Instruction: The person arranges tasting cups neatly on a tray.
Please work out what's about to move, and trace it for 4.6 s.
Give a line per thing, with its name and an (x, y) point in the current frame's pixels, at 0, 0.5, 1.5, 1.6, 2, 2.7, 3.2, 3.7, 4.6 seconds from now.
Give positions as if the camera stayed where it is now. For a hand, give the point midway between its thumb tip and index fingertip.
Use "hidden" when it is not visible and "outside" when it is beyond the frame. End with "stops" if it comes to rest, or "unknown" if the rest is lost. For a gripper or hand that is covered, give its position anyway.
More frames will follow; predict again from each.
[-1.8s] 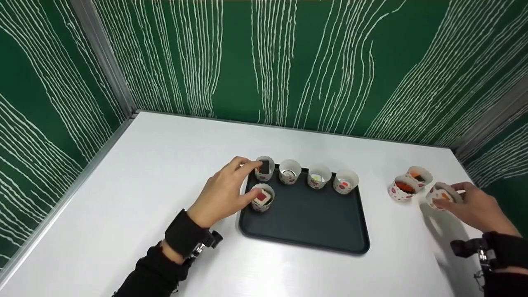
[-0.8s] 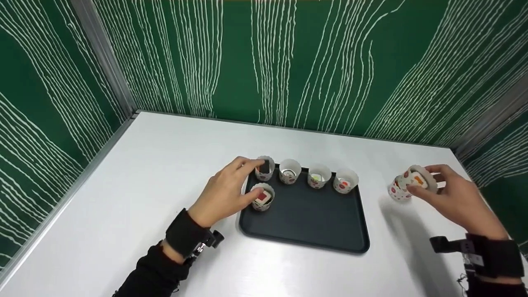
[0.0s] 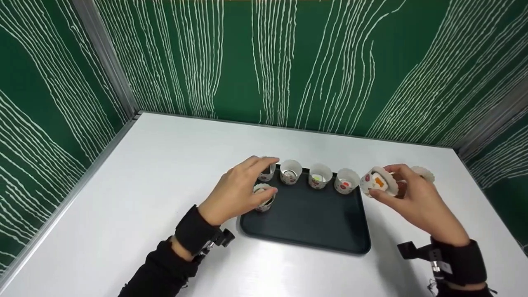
paper cup with orange-centered sushi roll: (378, 183) (362, 190) (339, 202) (337, 203) (332, 204) (317, 202) (311, 205) (308, 209) (297, 200)
left hand: (288, 173) (307, 178) (336, 196) (337, 197) (335, 198) (327, 199) (329, 204) (327, 210) (313, 203)
right hand: (387, 181) (370, 190) (346, 200) (344, 201) (338, 203) (337, 205) (335, 209) (331, 212) (343, 208)

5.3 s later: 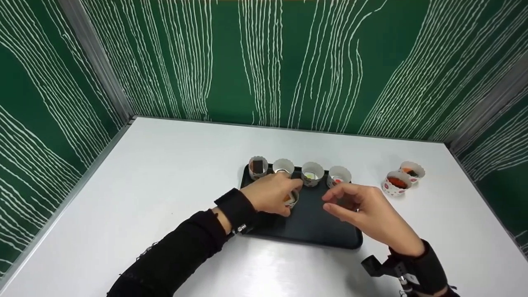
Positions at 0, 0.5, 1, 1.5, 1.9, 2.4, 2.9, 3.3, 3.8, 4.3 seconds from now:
left hand: (304, 200) (303, 201) (303, 203) (302, 205) (302, 205) (310, 197) (302, 189) (284, 183) (275, 178) (273, 178)
right hand: (335, 204) (335, 204) (336, 203) (335, 203) (334, 203) (335, 202) (339, 199) (339, 197) (348, 191) (388, 180)

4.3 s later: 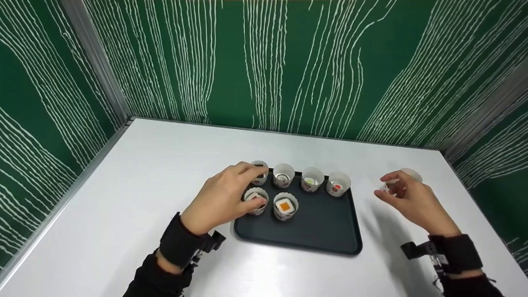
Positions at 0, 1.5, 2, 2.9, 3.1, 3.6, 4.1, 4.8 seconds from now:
paper cup with red roe sushi: (391, 188) (391, 189) (390, 190) (379, 189) (379, 191) (368, 192) (354, 191) (337, 191)
left hand: (277, 183) (276, 184) (278, 186) (289, 188) (293, 185) (301, 184) (308, 184) (315, 185)
right hand: (388, 186) (397, 184) (396, 184) (384, 184) (384, 185) (374, 187) (362, 185) (344, 185)

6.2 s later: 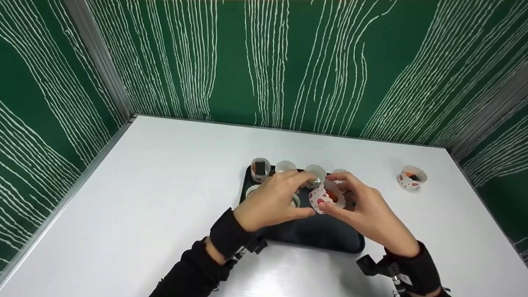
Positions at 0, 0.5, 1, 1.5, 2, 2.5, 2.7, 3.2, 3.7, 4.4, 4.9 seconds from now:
paper cup with red roe sushi: (327, 197) (323, 198) (320, 199) (317, 197) (312, 197) (310, 197) (309, 198) stops
right hand: (332, 191) (329, 193) (328, 194) (327, 195) (329, 196) (330, 199) (330, 199) (330, 201) (329, 200) (328, 202) (342, 197)

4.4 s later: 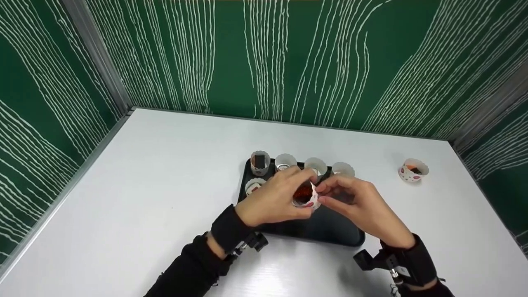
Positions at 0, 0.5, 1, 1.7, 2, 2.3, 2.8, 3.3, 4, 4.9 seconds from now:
paper cup with red roe sushi: (305, 195) (308, 194) (322, 192) (325, 198) (324, 201) (324, 201) (323, 202) (318, 200) stops
left hand: (324, 195) (324, 193) (337, 193) (339, 199) (336, 204) (334, 204) (341, 203) (348, 191) (308, 167) (307, 168)
right hand: (329, 195) (343, 191) (368, 182) (391, 177) (394, 179) (392, 178) (391, 178) (390, 177) (386, 175) (417, 158)

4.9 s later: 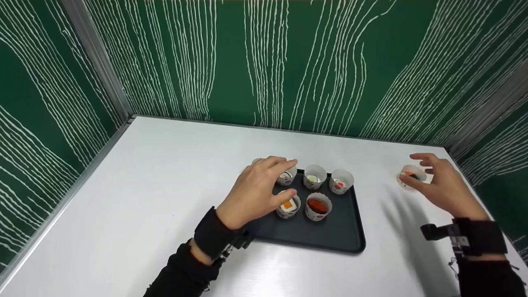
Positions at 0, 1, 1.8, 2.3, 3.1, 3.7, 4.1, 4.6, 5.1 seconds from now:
paper cup with orange and black sushi: (412, 177) (412, 177) (409, 180) (403, 181) (394, 180) (383, 183) (372, 184) (364, 191) (360, 195)
left hand: (307, 176) (307, 177) (307, 177) (306, 178) (308, 178) (312, 180) (318, 184) (336, 190) (353, 191)
right hand: (415, 165) (416, 167) (416, 174) (411, 171) (400, 171) (389, 175) (378, 176) (364, 182) (357, 185)

